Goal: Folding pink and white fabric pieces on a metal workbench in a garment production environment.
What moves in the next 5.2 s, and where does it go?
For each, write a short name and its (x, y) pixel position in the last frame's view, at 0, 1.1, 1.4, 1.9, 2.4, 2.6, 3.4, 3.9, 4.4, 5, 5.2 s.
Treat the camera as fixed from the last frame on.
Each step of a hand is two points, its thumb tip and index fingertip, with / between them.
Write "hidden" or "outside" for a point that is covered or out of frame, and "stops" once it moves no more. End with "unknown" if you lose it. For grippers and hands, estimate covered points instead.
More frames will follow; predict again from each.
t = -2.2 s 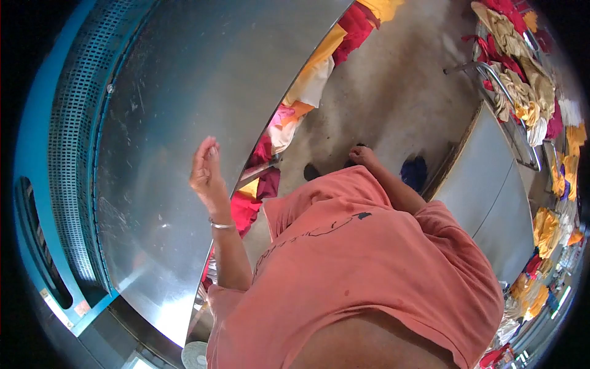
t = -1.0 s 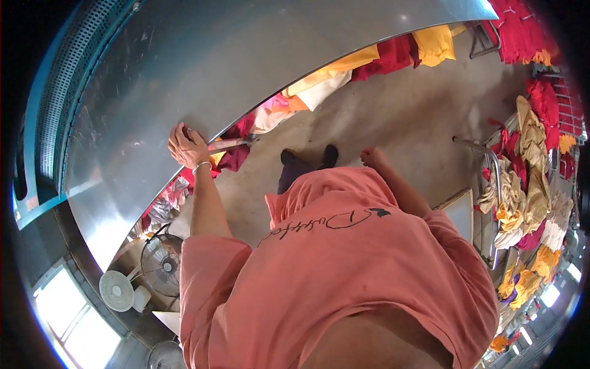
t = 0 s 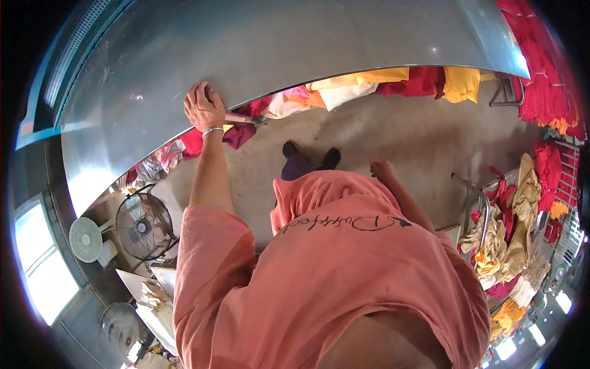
bright pink cloth with scalloped edge: (256, 107) (256, 107) (256, 107) (256, 107) (256, 107) (233, 89) (274, 67) (301, 122) (292, 147) (287, 152) (287, 150)
left hand: (211, 92)/(206, 83) (261, 184)/(262, 180) (250, 188)/(251, 184) (312, 164)/(310, 161) (333, 151)/(333, 148) (325, 151)/(326, 149) (325, 153)/(326, 150) (311, 151)/(320, 145) (306, 153)/(307, 150) (301, 164)/(300, 162) (302, 161)/(300, 159)
right hand: (371, 165)/(372, 170) (326, 152)/(330, 152) (310, 144)/(312, 142) (300, 119)/(305, 120) (253, 86)/(251, 77) (252, 79)/(257, 64) (300, 53)/(302, 46) (320, 118)/(320, 115) (276, 92)/(278, 94) (241, 88)/(242, 88) (240, 88)/(241, 87)

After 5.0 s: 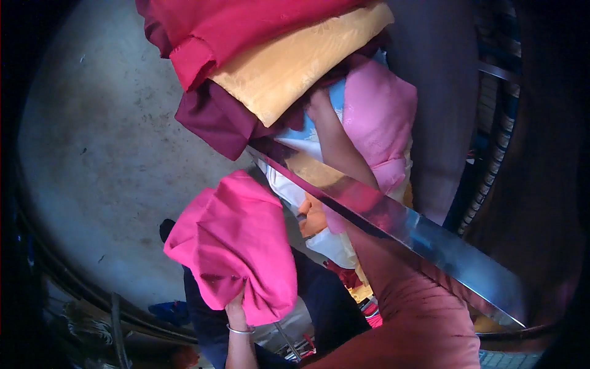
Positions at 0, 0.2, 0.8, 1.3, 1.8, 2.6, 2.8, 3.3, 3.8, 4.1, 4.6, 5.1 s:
bright pink cloth with scalloped edge: (236, 244) (241, 244) (239, 247) (242, 251) (204, 338) hidden outside (541, 50) stops
bright pink folded cloth: hidden hidden (342, 137) (324, 143) (274, 336) (514, 193) (523, 206) (524, 199) (465, 202) (464, 216) (471, 228) (462, 214)
left hand: (243, 289)/(241, 280) (251, 290)/(248, 280) (246, 284)/(235, 273) (247, 283)/(234, 269) (215, 337)/(206, 322) unknown
right hand: (309, 80)/(305, 78) (309, 78)/(307, 77) (370, 178)/(368, 170) (362, 186)/(363, 180) (306, 324)/(301, 309) (501, 234)/(501, 224) (498, 245)/(499, 228) (477, 217)/(492, 196) (458, 269)/(457, 257) (454, 274)/(452, 263) (421, 291)/(418, 283) (441, 263)/(440, 261)

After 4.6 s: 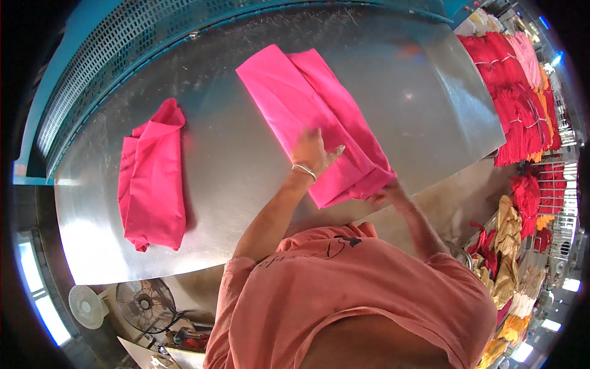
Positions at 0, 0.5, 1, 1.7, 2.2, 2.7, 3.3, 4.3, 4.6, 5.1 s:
bright pink cloth with scalloped edge: (153, 180) (153, 180) (153, 180) (153, 180) (153, 180) (153, 180) (153, 180) (164, 190) (176, 196) (200, 177)
bright pink folded cloth: (315, 125) (323, 109) (311, 127) (270, 145) (295, 148) (271, 150) (253, 153) (232, 150) stops
left hand: (340, 148)/(318, 137) (354, 151)/(356, 130) (255, 158)/(266, 147) (238, 192)/(228, 177) (220, 193)/(211, 177) (281, 207)/(278, 187) (300, 227)/(287, 196) (199, 219)/(195, 217) (180, 232)/(191, 235) (286, 203)/(285, 188)
right hand: (376, 187)/(370, 183) (403, 120)/(404, 117) (369, 152)/(365, 153) (324, 138)/(327, 128) (418, 133)/(419, 130) (316, 127)/(315, 117) (332, 130)/(329, 126) (266, 148)/(256, 131) (235, 136)/(233, 125) (300, 124)/(290, 131)

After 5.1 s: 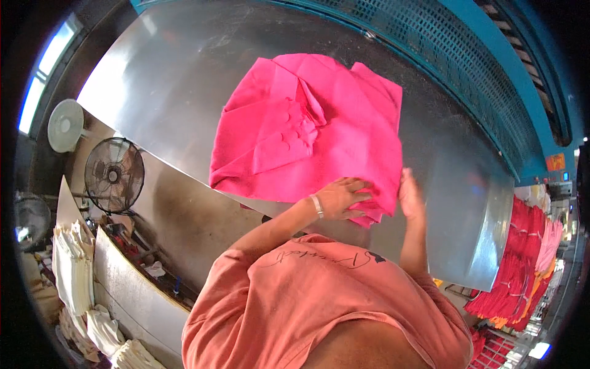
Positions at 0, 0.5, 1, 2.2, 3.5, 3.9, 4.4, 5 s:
bright pink cloth with scalloped edge: (300, 134) (309, 139) (309, 125) (349, 132) (361, 135) (359, 142) (354, 141) (284, 206)
bright pink folded cloth: (381, 92) (381, 92) (381, 92) (381, 92) (330, 205) (353, 216) (332, 212) (290, 218)
left hand: (360, 210)/(367, 199) (259, 138)/(249, 129) (164, 102)/(170, 101) (295, 99)/(292, 97) (361, 193)/(363, 196) (361, 198)/(360, 178) (318, 159)/(300, 143) (272, 257)/(271, 249)
right hand: (406, 169)/(390, 165) (393, 174)/(390, 170) (473, 127)/(470, 115) (424, 180)/(425, 178) (388, 145)/(384, 144) (390, 157)/(396, 155) (381, 155)/(381, 153) (320, 209)/(315, 206)

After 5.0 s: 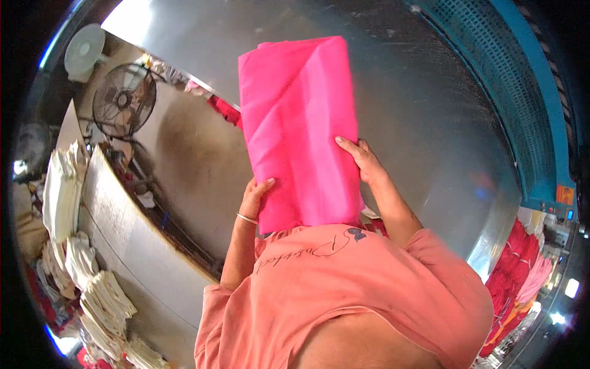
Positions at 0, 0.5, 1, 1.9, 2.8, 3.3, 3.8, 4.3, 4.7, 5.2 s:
bright pink cloth with scalloped edge: (300, 134) (251, 227) (304, 205) (296, 94) (284, 122) stops
bright pink folded cloth: (302, 148) (251, 233) (305, 214) (319, 95) (323, 126) hidden hidden hidden hidden hidden
left hand: (273, 184)/(274, 177) (224, 256)/(226, 250) (272, 224)/(277, 222) (279, 237)/(275, 233) (276, 248)/(272, 247) (277, 246)/(275, 242) (277, 250)/(273, 243) (274, 258)/(272, 257) (273, 229)/(274, 231) (249, 221)/(250, 224)
right hand: (340, 139)/(333, 139) (254, 211)/(253, 209) (322, 194)/(324, 190) (335, 87)/(346, 85) (332, 192)/(334, 194) (317, 240)/(317, 234) (289, 228)/(288, 219) (271, 192)/(271, 188) (256, 177)/(253, 172) (224, 75)/(225, 80)

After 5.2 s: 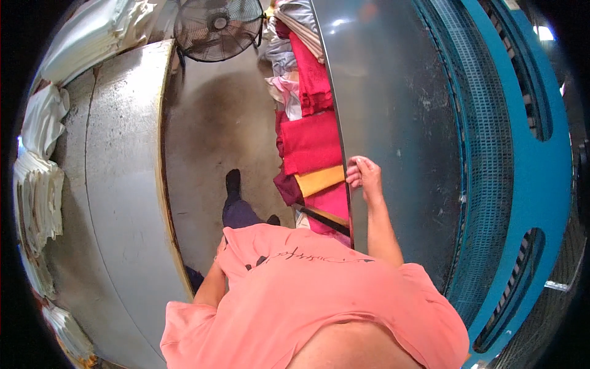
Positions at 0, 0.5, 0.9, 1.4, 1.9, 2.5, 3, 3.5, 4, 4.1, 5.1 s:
left hand: (238, 247)/(234, 246) (217, 222)/(213, 223) (209, 199)/(206, 199) (214, 175)/(214, 173) (200, 179)/(200, 178) (208, 173)/(208, 172) (209, 177)/(210, 176) (209, 173)/(208, 172) (215, 171)/(215, 169) (214, 172)/(214, 171) (216, 175)/(217, 174)
right hand: (360, 160)/(353, 160) (372, 160)/(366, 159) stops

